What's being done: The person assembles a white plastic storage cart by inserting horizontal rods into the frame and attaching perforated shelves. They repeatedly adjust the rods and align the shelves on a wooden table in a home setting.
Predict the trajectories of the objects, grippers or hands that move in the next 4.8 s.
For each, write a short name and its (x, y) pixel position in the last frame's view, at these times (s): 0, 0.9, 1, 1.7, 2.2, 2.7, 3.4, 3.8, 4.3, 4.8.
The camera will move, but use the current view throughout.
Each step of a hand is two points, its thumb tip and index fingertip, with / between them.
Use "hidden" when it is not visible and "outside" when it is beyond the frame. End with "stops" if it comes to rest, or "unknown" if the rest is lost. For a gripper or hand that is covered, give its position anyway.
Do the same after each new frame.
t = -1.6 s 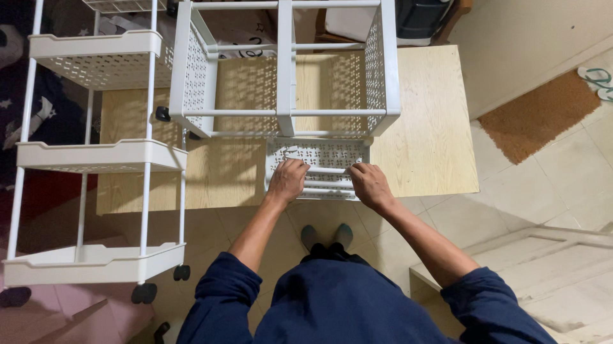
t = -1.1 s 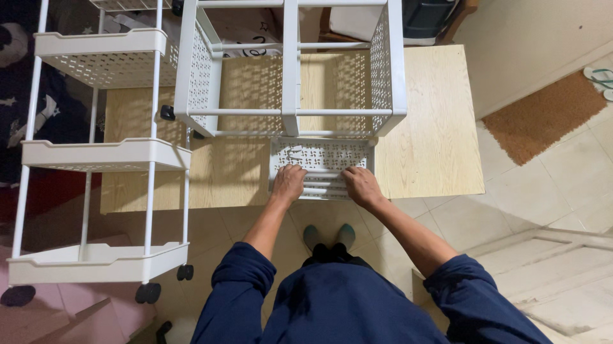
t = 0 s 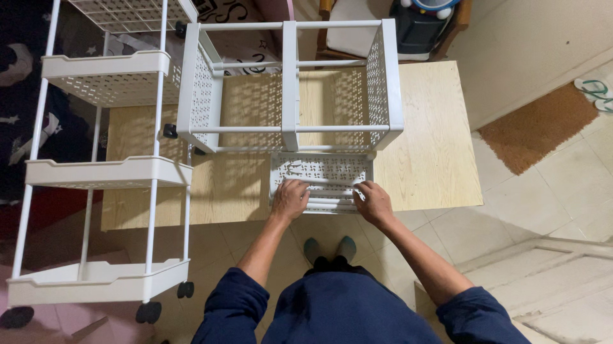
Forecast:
small white three-tier cart: (289, 85) (307, 80) (307, 80) (319, 76) (330, 75) (335, 77) stops
white plastic rod: (328, 187) (363, 176) stops
left hand: (308, 193)/(308, 186) (386, 116)/(374, 112) (387, 115)/(374, 120) (410, 116)/(392, 119) (417, 129)/(409, 122) (423, 126)/(419, 127) (422, 129)/(424, 124) (417, 128)/(413, 131) stops
right hand: (355, 192)/(355, 187) (432, 124)/(430, 117) (428, 116)/(425, 111) (430, 109)/(422, 121) (444, 106)/(436, 116) (440, 99)/(443, 113) (439, 100)/(444, 118) (443, 98)/(442, 118) (447, 99)/(446, 120) (446, 99)/(447, 119)

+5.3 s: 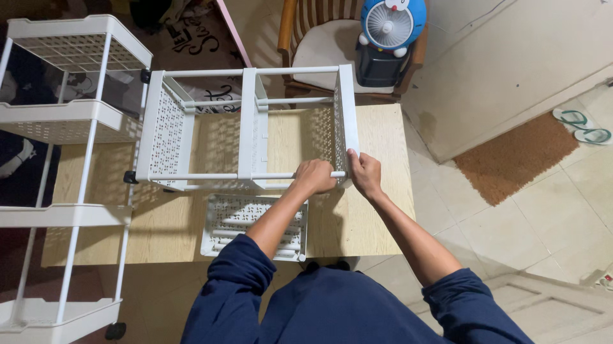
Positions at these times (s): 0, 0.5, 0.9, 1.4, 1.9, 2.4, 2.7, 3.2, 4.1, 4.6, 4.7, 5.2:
small white three-tier cart: (249, 128) (248, 125) (251, 124) (256, 121) (250, 129) (247, 123) (246, 126) (245, 118) stops
left hand: (330, 180)/(327, 179) (311, 173)/(303, 175) (311, 158)/(301, 172) (321, 143)/(312, 154) (318, 139)/(312, 134) (335, 171)/(316, 170) (339, 172)/(311, 182) (340, 157)/(310, 168) (339, 138)/(336, 137) (337, 138)/(336, 134) (341, 140)/(337, 136) (333, 132)/(333, 139)
right hand: (351, 150)/(356, 168) (358, 154)/(356, 171) (353, 175)/(349, 182) (364, 173)/(356, 187) (374, 153)/(364, 174) (374, 122)/(369, 149) (375, 114)/(370, 142) (375, 128)/(361, 137) (374, 104)/(362, 117) (372, 103)/(360, 116) stops

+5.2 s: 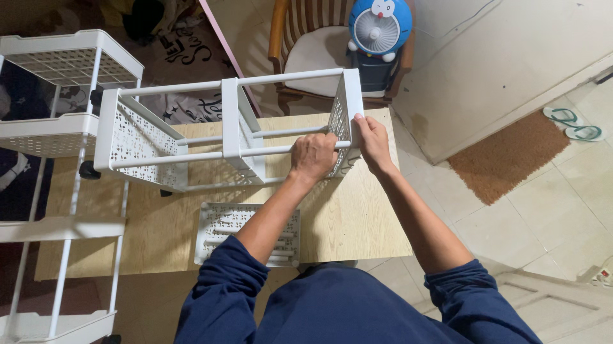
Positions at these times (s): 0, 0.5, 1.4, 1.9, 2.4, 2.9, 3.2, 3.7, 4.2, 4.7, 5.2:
small white three-tier cart: (239, 131) (239, 130) (237, 132) (237, 133) (237, 132) (236, 131) (238, 131) (236, 135) (232, 137) (231, 142) (231, 143)
left hand: (325, 144)/(326, 151) (328, 148)/(328, 148) (329, 150)/(329, 146) (325, 142)/(325, 155) (331, 152)/(328, 144) (320, 140)/(319, 152) (320, 151)/(317, 152) (322, 153)/(318, 149) (305, 154)/(291, 162) (298, 146)/(282, 162) (304, 138)/(295, 123)
right hand: (360, 116)/(352, 127) (358, 118)/(351, 132) (356, 118)/(354, 135) (354, 119)/(355, 136) (356, 118)/(355, 136) (356, 118)/(354, 135) (357, 119)/(353, 134) (359, 119)/(352, 133) (358, 132)/(353, 139) (363, 150)/(352, 161) (364, 105)/(352, 124)

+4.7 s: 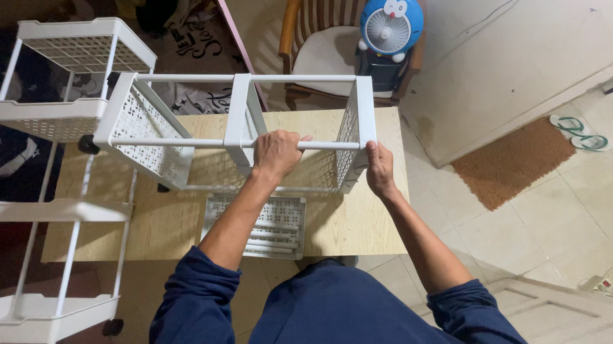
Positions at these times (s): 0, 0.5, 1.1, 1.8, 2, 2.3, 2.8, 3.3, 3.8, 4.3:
small white plastic hook: hidden hidden (362, 130) (355, 95) (348, 94) (344, 97) (343, 96) (341, 99) stops
small white plastic hook: hidden hidden (357, 166) (354, 134) (349, 130) (346, 128) (345, 129) (342, 133) stops
left hand: (309, 139)/(291, 153) (315, 130)/(308, 114) (327, 199)/(311, 203) (331, 181)/(315, 186) (330, 177)/(312, 184) (328, 176)/(309, 185) (327, 176)/(308, 183) (324, 178)/(307, 180) (329, 131)/(324, 133) (336, 106)/(333, 104)
right hand: (373, 145)/(360, 155) (375, 101)/(362, 119) (377, 91)/(358, 98) (357, 153)/(353, 166) (354, 148)/(350, 162) (351, 146)/(348, 161) (347, 147)/(347, 158) (343, 150)/(342, 161) (354, 132)/(353, 136) (345, 105)/(345, 99)

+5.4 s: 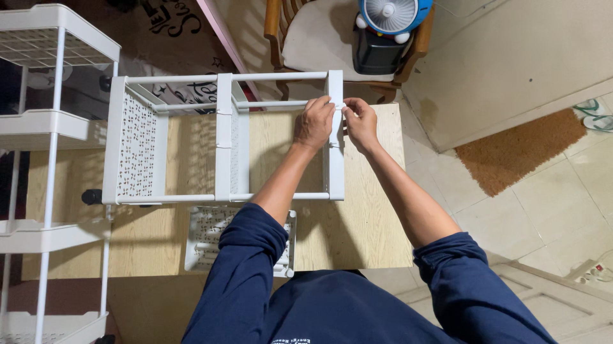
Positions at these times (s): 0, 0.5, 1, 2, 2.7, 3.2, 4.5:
small white plastic hook: (340, 106) (341, 106) (344, 106) (397, 177) (385, 171) (382, 172) hidden
left hand: (334, 110)/(334, 105) (335, 108)/(336, 103) (338, 109)/(339, 104) (386, 178)/(384, 172) (374, 171)/(373, 167) (372, 173)/(370, 170) (354, 181)/(347, 168)
right hand: (344, 107)/(343, 102) (346, 106)/(344, 99) (350, 111)/(348, 100) (399, 180)/(400, 170) (388, 174)/(388, 167) (386, 176)/(385, 171) (375, 173)/(374, 165)

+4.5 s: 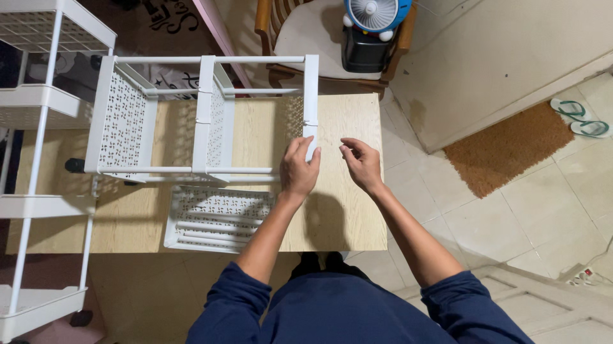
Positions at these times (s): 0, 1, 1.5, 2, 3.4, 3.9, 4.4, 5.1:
small white plastic hook: (310, 123) (309, 124) (310, 124) (311, 124) (352, 146) (359, 173) stops
left hand: (318, 149)/(312, 137) (311, 141)/(301, 123) (309, 141)/(302, 122) (309, 141)/(303, 123) (347, 149)/(346, 143) (354, 175)/(354, 172) (351, 176)/(350, 176) (353, 180)/(350, 172)
right hand: (342, 148)/(342, 141) (315, 125)/(315, 121) (316, 125)/(315, 122) (318, 126)/(316, 120) (358, 151)/(357, 143) (365, 179)/(364, 172) (364, 180)/(362, 175) (365, 180)/(366, 171)

